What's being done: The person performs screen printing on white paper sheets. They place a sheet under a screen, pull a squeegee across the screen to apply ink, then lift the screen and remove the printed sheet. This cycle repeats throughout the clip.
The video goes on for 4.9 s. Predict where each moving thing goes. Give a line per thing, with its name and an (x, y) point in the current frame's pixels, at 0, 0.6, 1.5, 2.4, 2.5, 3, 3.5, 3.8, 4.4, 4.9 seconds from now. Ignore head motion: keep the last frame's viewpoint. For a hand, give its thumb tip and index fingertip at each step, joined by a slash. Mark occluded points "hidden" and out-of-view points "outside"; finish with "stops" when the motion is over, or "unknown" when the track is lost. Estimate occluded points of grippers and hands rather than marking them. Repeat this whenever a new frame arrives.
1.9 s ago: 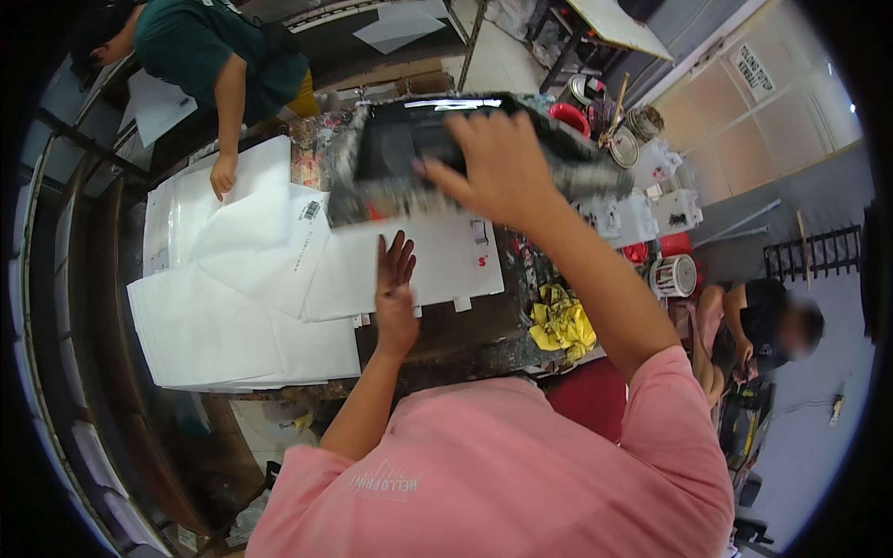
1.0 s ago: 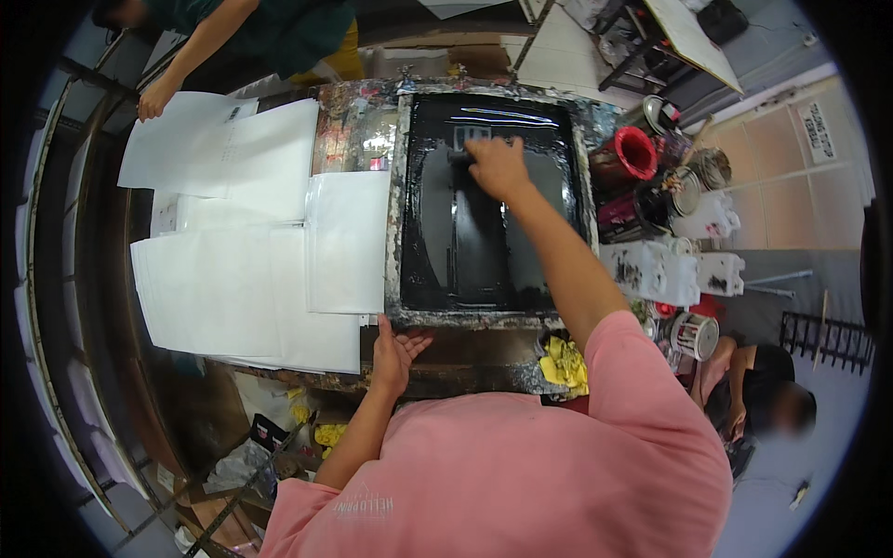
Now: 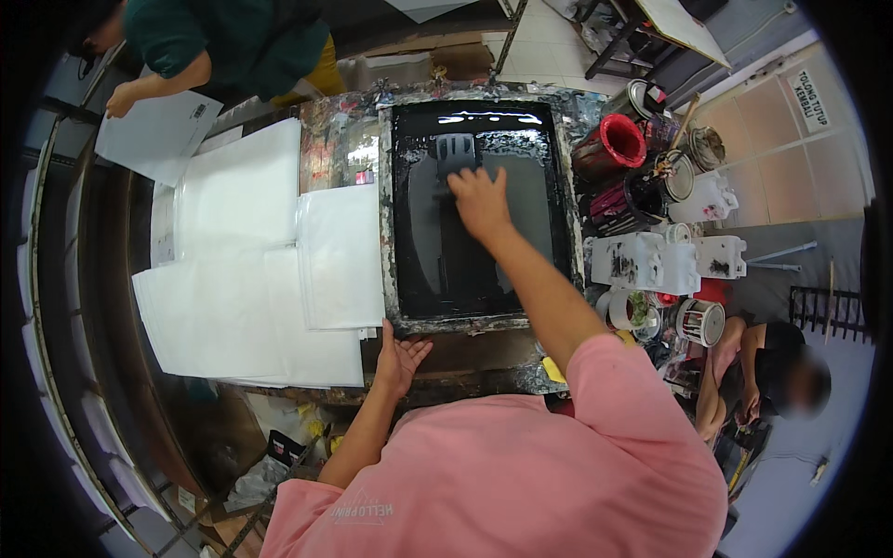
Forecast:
ink-stained screen printing frame: (480, 213) (495, 216) (460, 172) (486, 161) (482, 156) (491, 176) (492, 216) (493, 196) (492, 188) (477, 210)
small black squeegee: (467, 179) (500, 211) (482, 139) (491, 120) (493, 116) (500, 149) (489, 244) (496, 199) (494, 179) (480, 294)
white paper sheet: (354, 257) (354, 257) (372, 275) (189, 146) stops
white paper sheet: (234, 318) (234, 318) (404, 273) (415, 263) (412, 261) (410, 261) (409, 291) (414, 260) (409, 266) (357, 256)
left hand: (382, 318)/(405, 326) (321, 319)/(385, 272) (297, 303)/(268, 282) (460, 310)/(455, 278) (462, 310)/(456, 279) (445, 295)/(435, 258) (435, 334)/(423, 281) (459, 320)/(462, 296) (464, 323)/(446, 281) (361, 315)/(404, 314)
right hand: (463, 196)/(453, 179) (444, 247)/(485, 208) (420, 155)/(484, 128) (405, 139)/(479, 110) (407, 135)/(480, 107) (426, 170)/(480, 128) (444, 258)/(488, 232) (436, 213)/(489, 181) (431, 203)/(486, 158) (482, 310)/(469, 286)

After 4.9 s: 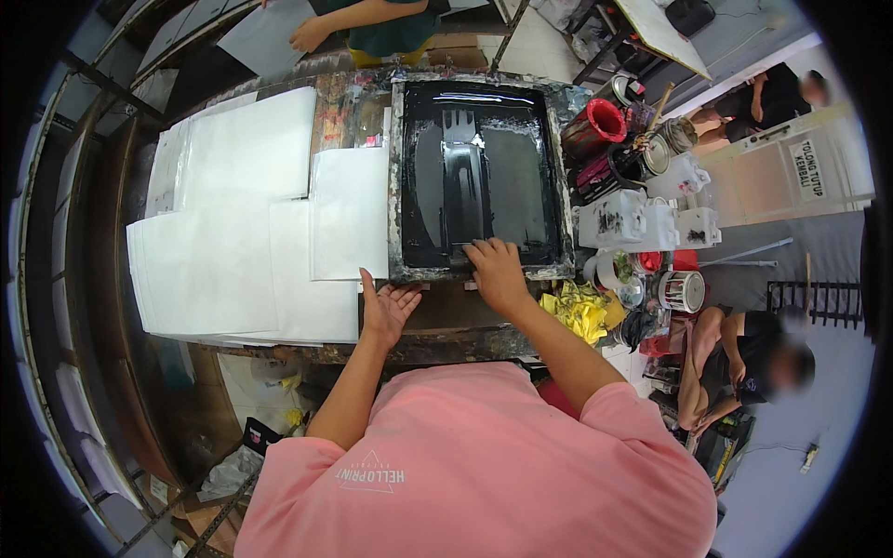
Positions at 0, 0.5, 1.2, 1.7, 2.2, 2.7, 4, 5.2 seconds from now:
ink-stained screen printing frame: (477, 179) (476, 181) (497, 125) (494, 96) (506, 122) (506, 124) (500, 126) (485, 174)
small black squeegee: (477, 254) (464, 150) (513, 122) (515, 57) (512, 101) (508, 99) (512, 95) (482, 233)
white paper sheet: (363, 215) (363, 215) (410, 220) (414, 209) (288, 211) outside stops
white paper sheet: (230, 272) (230, 272) (230, 272) (395, 243) (432, 220) (420, 239) (416, 229) (357, 216)
left hand: (361, 269)/(399, 278) (362, 274)/(399, 287) (399, 268)/(359, 238) (391, 248)/(353, 216) (367, 254)/(357, 231) (449, 274)/(440, 244) (455, 273)/(450, 244) (356, 262)/(405, 266)
right hand: (478, 271)/(467, 246) (464, 163)/(457, 148) (469, 126)/(507, 114) (475, 54)/(510, 52) (461, 103)/(505, 94) (449, 100)/(501, 91) (453, 100)/(503, 89) (485, 235)/(479, 209)

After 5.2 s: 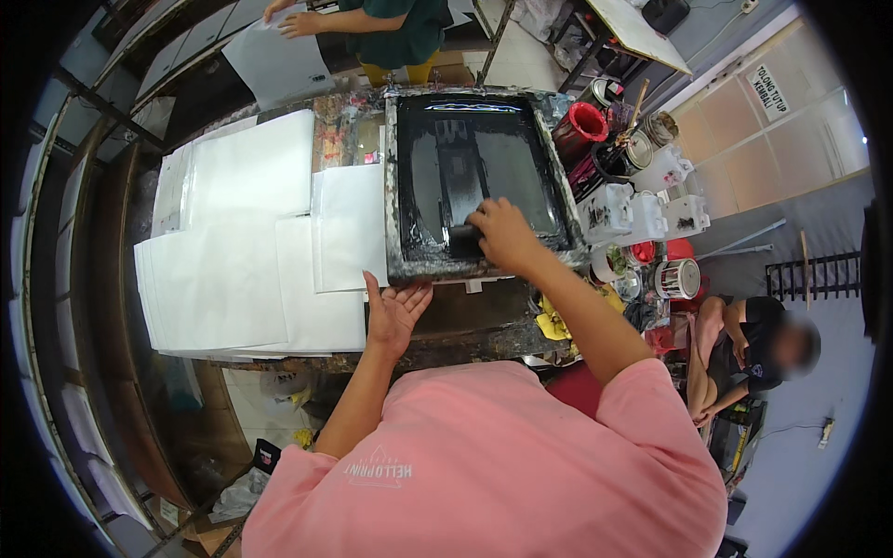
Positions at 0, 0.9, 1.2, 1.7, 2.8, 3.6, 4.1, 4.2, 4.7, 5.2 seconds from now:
ink-stained screen printing frame: (476, 183) (473, 180) (482, 141) (492, 111) (500, 133) (492, 127) (469, 184) stops
small black squeegee: (477, 237) (483, 248) (498, 173) (505, 108) (500, 119) (495, 109) (469, 164) (463, 135) (464, 173) (475, 259)
white paper sheet: (230, 287) (230, 287) (230, 287) (231, 295) (415, 231) (415, 229) (366, 225) stops
left hand: (361, 271)/(406, 275) (379, 285)/(408, 284) (344, 260)/(400, 221) (400, 307)/(353, 283) (438, 276)/(430, 244) (454, 263)/(433, 229) (370, 280)/(400, 290) (370, 285)/(398, 296) (376, 287)/(401, 298) (380, 278)/(396, 294)
right hand: (480, 239)/(473, 215) (473, 263)/(472, 243) (458, 187)/(491, 165) (462, 115)/(498, 101) (455, 120)/(492, 108) (447, 118)/(487, 106) (468, 173)/(457, 160) (460, 146)/(450, 132) (461, 188)/(453, 172) (471, 269)/(462, 253)

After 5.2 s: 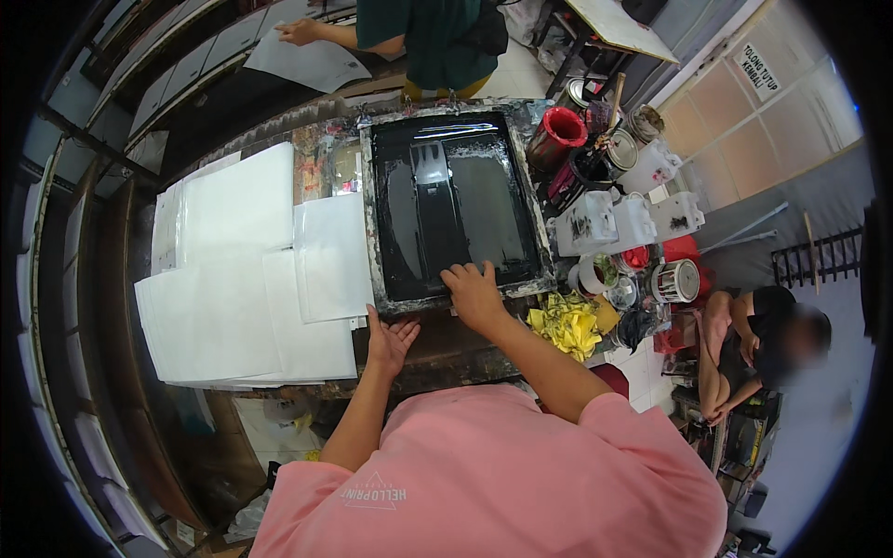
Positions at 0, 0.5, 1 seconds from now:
ink-stained screen printing frame: (453, 206) (453, 206) (448, 180)
small black squeegee: (460, 279) (435, 187) (455, 230)
left hand: (366, 303)/(388, 316) (368, 313)/(387, 331) (339, 288)/(382, 271)
right hand: (456, 289)/(446, 274) (433, 193)/(424, 184) (421, 245)/(446, 218)

